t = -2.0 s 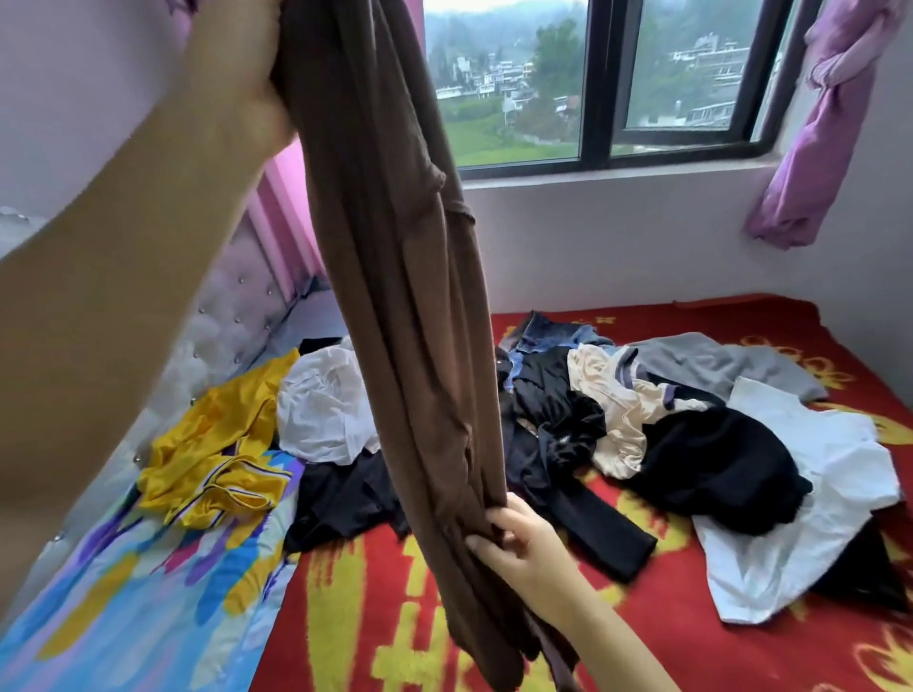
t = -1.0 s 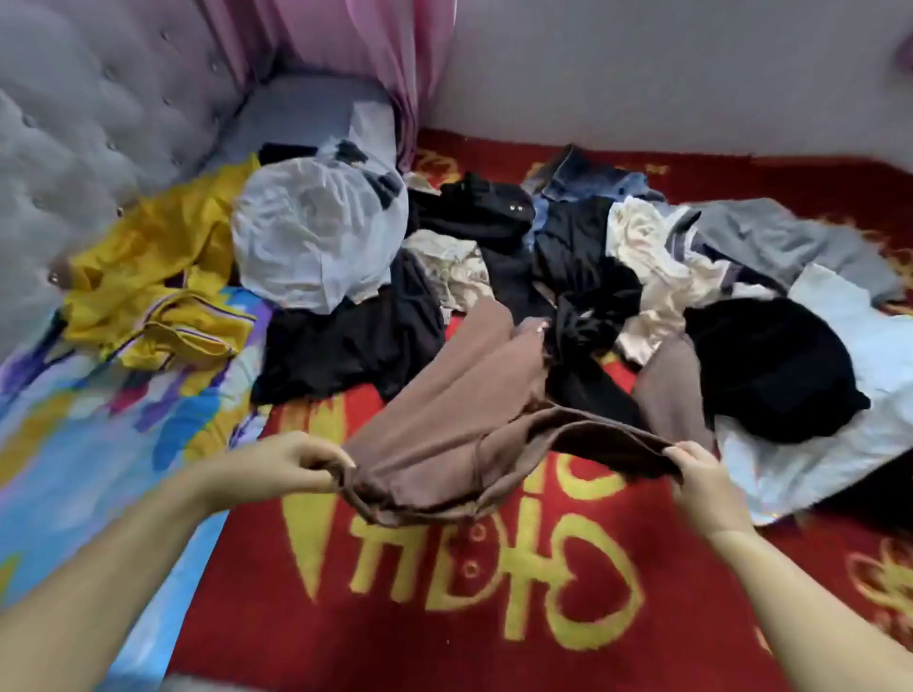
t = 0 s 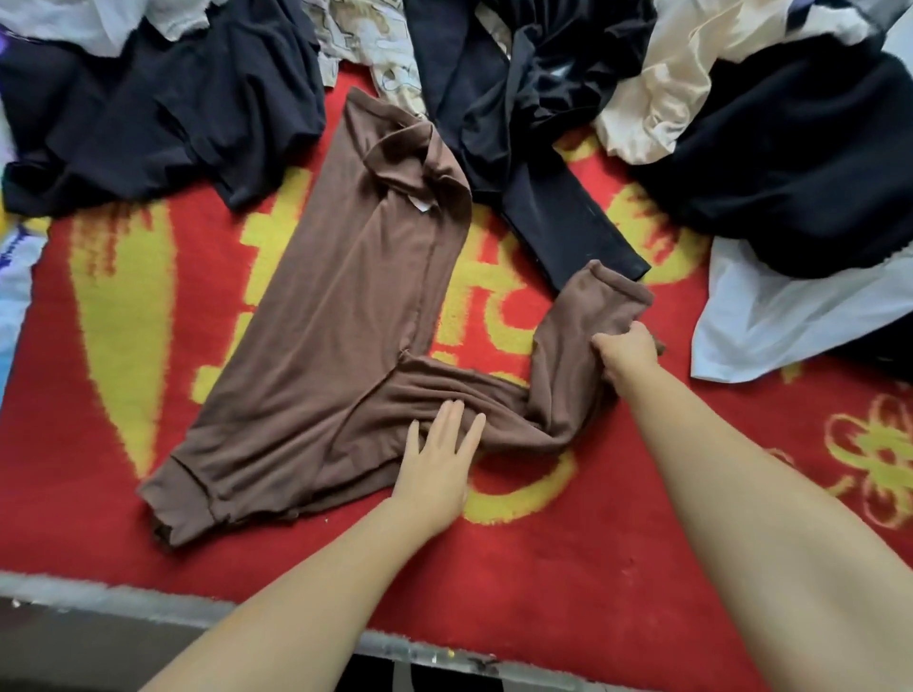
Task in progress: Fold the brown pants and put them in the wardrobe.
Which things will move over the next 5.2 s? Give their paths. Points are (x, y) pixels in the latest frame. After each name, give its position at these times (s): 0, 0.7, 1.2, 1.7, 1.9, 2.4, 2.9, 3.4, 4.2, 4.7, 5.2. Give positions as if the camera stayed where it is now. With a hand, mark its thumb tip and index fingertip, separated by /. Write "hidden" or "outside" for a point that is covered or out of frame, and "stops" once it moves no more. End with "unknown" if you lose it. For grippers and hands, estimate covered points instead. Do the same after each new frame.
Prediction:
brown pants: (364, 357) (383, 348) (388, 350) (386, 360) (369, 342) (344, 321) (356, 330) (335, 420) (369, 332) (339, 398) (374, 331)
left hand: (462, 471)/(477, 405) (459, 406)/(463, 361) (474, 413)/(467, 353) (425, 475)/(442, 411) (392, 431)/(420, 417) (280, 419)/(289, 403) (250, 505)/(267, 502) (253, 582)/(280, 583) (296, 438)/(324, 372) (244, 441)/(259, 457) (361, 343)/(358, 296)
right hand: (593, 336)/(613, 329) (710, 368)/(713, 355) (730, 368)/(733, 348) (787, 262)/(805, 244) (674, 103)/(684, 91) (400, 369)/(411, 320) (360, 464)/(335, 432) (379, 553)/(360, 564) (410, 470)/(380, 386) (401, 495)/(369, 470) (364, 347)/(378, 301)

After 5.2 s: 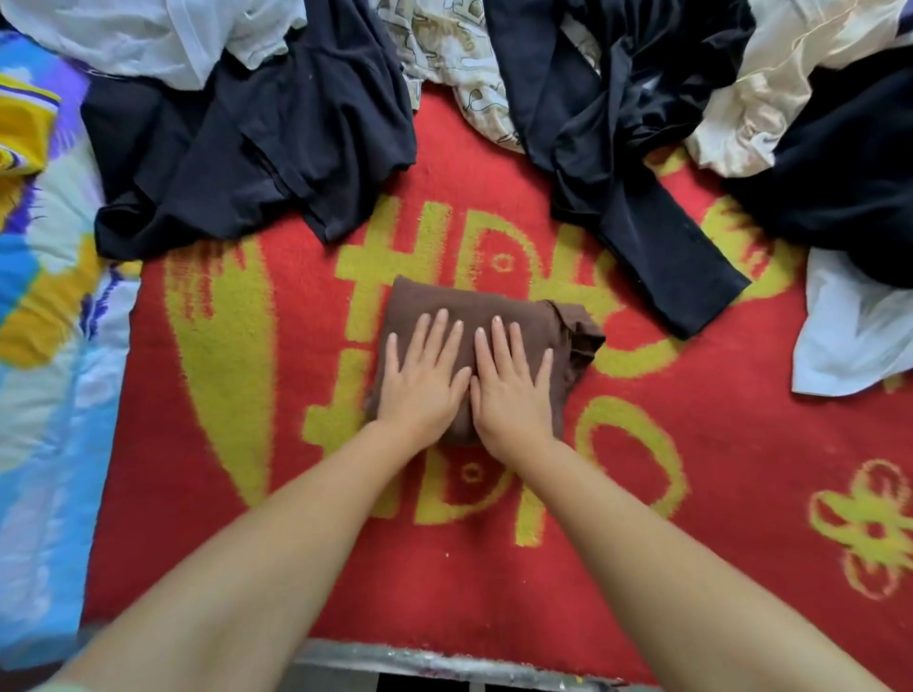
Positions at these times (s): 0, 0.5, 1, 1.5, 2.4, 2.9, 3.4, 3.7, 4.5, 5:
brown pants: (478, 357) (468, 353) (462, 350) outside hidden hidden outside outside outside outside
left hand: (465, 370)/(457, 322) (415, 439)/(402, 367) (413, 386)/(453, 336) (291, 589)/(327, 491) outside outside outside outside outside outside
right hand: (470, 374)/(479, 326) (490, 449)/(487, 367) (516, 395)/(478, 338) (453, 525)/(367, 474) outside outside outside outside outside outside

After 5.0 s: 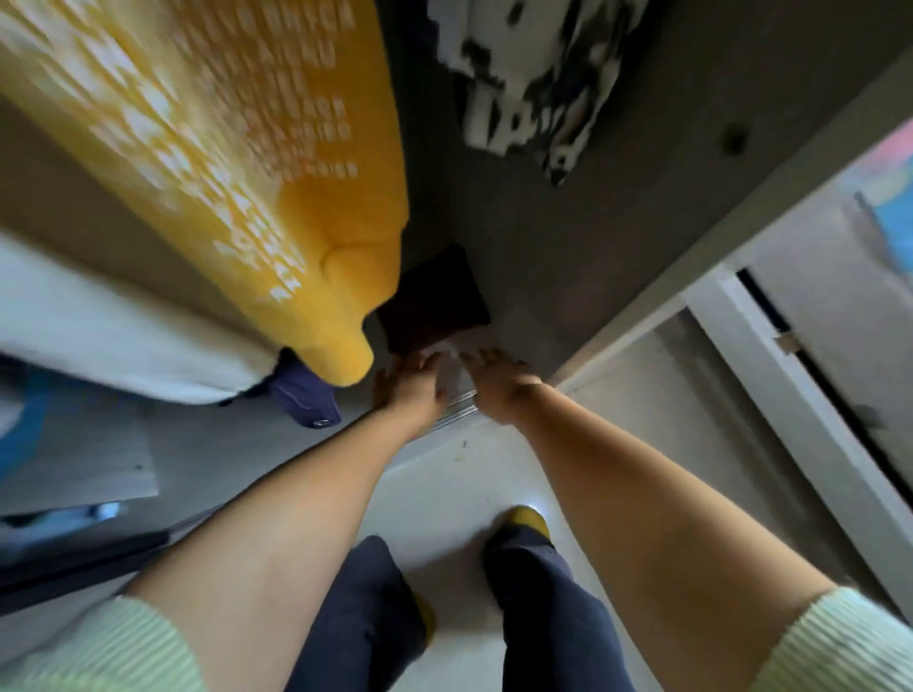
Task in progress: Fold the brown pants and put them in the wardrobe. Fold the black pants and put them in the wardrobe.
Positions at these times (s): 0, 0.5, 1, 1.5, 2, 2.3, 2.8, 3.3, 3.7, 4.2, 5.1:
left hand: (445, 384)/(441, 347) (443, 409)/(446, 346) outside unknown
right hand: (474, 383)/(463, 345) (535, 437)/(545, 380) outside unknown

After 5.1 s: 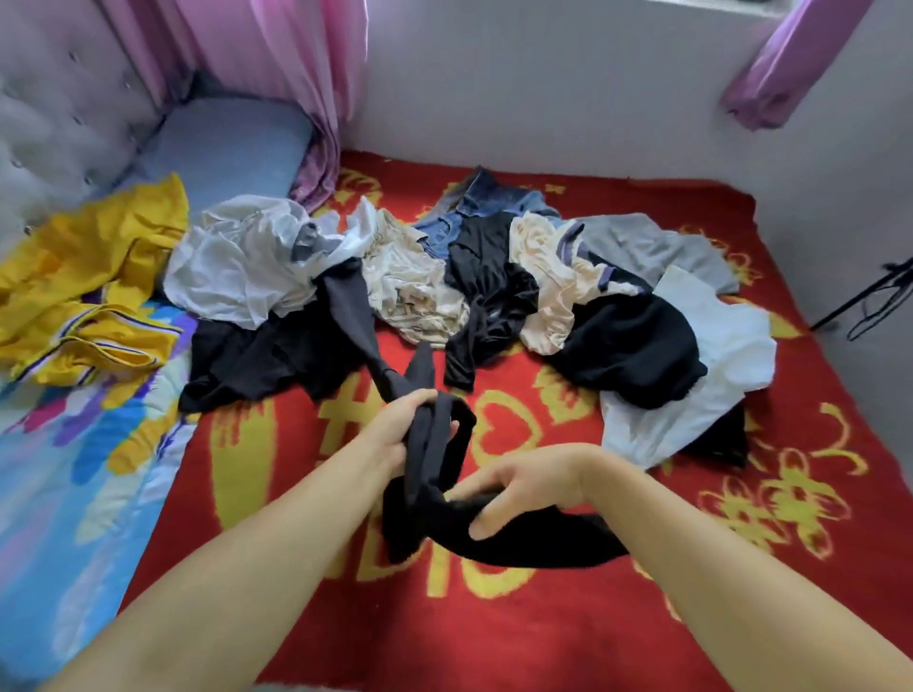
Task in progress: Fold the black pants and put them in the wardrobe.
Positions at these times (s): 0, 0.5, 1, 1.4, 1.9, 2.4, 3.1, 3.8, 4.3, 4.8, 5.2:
black pants: (428, 464) (528, 410) (582, 438) (539, 392) (224, 300) (443, 510) (437, 527) (492, 549) (467, 534) (433, 509) (409, 512)
left hand: (435, 386)/(446, 401) (482, 522)/(482, 510) (560, 360)/(547, 231) (462, 480)/(473, 465) outside/(91, 210) (503, 595)/(504, 602) (503, 652)/(533, 609) (478, 548)/(487, 530) (300, 513)/(287, 487) (310, 504)/(310, 487) (226, 462)/(235, 444)
right hand: (469, 530)/(435, 522) (561, 362)/(553, 344) (610, 351)/(630, 372) (590, 235)/(570, 233) (390, 169)/(368, 129) (647, 514)/(631, 501) (561, 537)/(582, 532) (605, 531)/(605, 509) (363, 526)/(373, 491) (393, 472)/(394, 454) (362, 508)/(366, 477)

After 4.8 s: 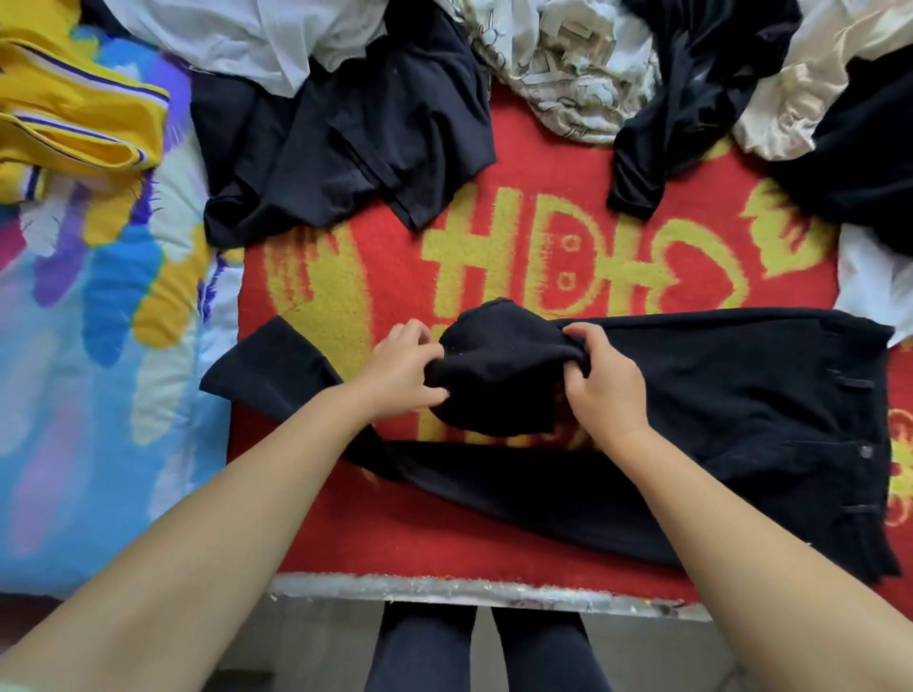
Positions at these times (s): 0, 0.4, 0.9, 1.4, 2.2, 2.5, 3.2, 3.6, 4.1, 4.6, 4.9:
black pants: (649, 421) (603, 417) (561, 426) (572, 442) (552, 434) (547, 420) (520, 407) (543, 425) (542, 459) (566, 482) (597, 475)
left hand: (441, 392)/(433, 365) (313, 338)/(320, 310) (316, 434)/(332, 436) (333, 454)/(376, 442) (247, 514)/(263, 462) (252, 427)/(270, 376) (307, 278)/(336, 240) (275, 291)/(282, 278) (222, 498)/(242, 490) (535, 432)/(523, 422) (688, 429)/(672, 410)
right hand: (569, 356)/(566, 328) (513, 398)/(511, 353) (466, 494)/(452, 463) (458, 521)/(438, 491) (477, 521)/(467, 505) (521, 460)/(512, 417) (535, 332)/(518, 291) (558, 337)/(569, 328) (521, 512)/(514, 500) (701, 410)/(667, 377) (848, 355)/(818, 339)

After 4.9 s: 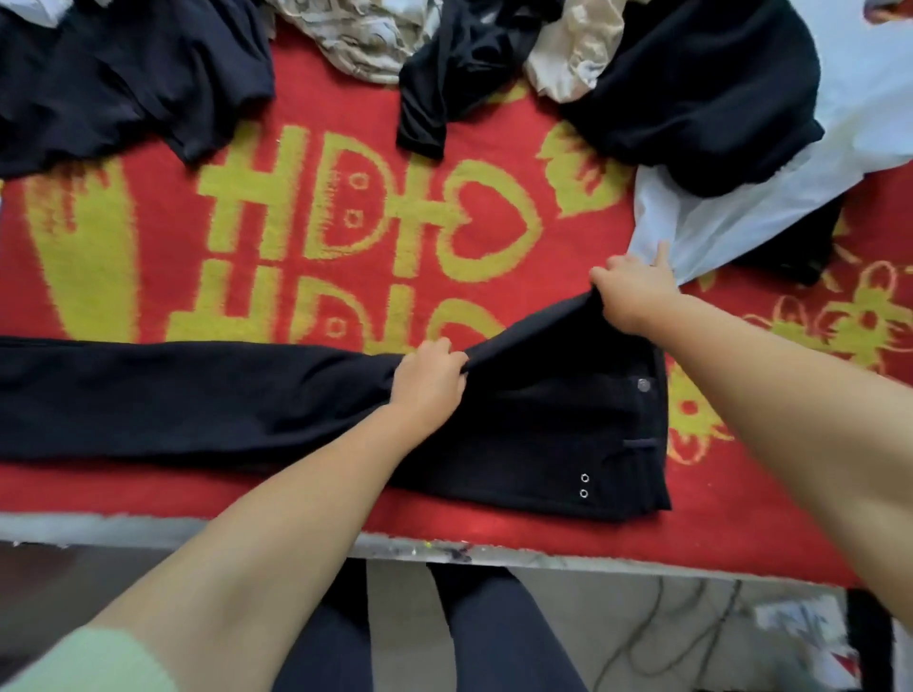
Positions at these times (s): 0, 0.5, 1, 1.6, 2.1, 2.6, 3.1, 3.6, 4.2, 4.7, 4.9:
black pants: (364, 414) (382, 421) (386, 421) (436, 436) (422, 439) (347, 427) (350, 420) (321, 415) (300, 417) (351, 427) (319, 432)
left hand: (464, 369)/(459, 354) (435, 494)/(478, 456) (385, 436)/(382, 449) (406, 456)/(365, 474) (301, 453)/(254, 476) (201, 471)/(210, 473) (72, 424)/(34, 414) (33, 390)/(18, 398) (387, 443)/(381, 391) (509, 458)/(499, 423) (480, 402)/(484, 396)
right hand: (619, 294)/(602, 282) (640, 526)/(633, 495) (637, 436)/(636, 428) (728, 468)/(726, 457) (733, 444)/(737, 422) (469, 466)/(475, 433) (325, 474)/(332, 431) (315, 479)/(316, 441) (474, 436)/(476, 400) (566, 443)/(581, 420) (510, 434)/(523, 388)

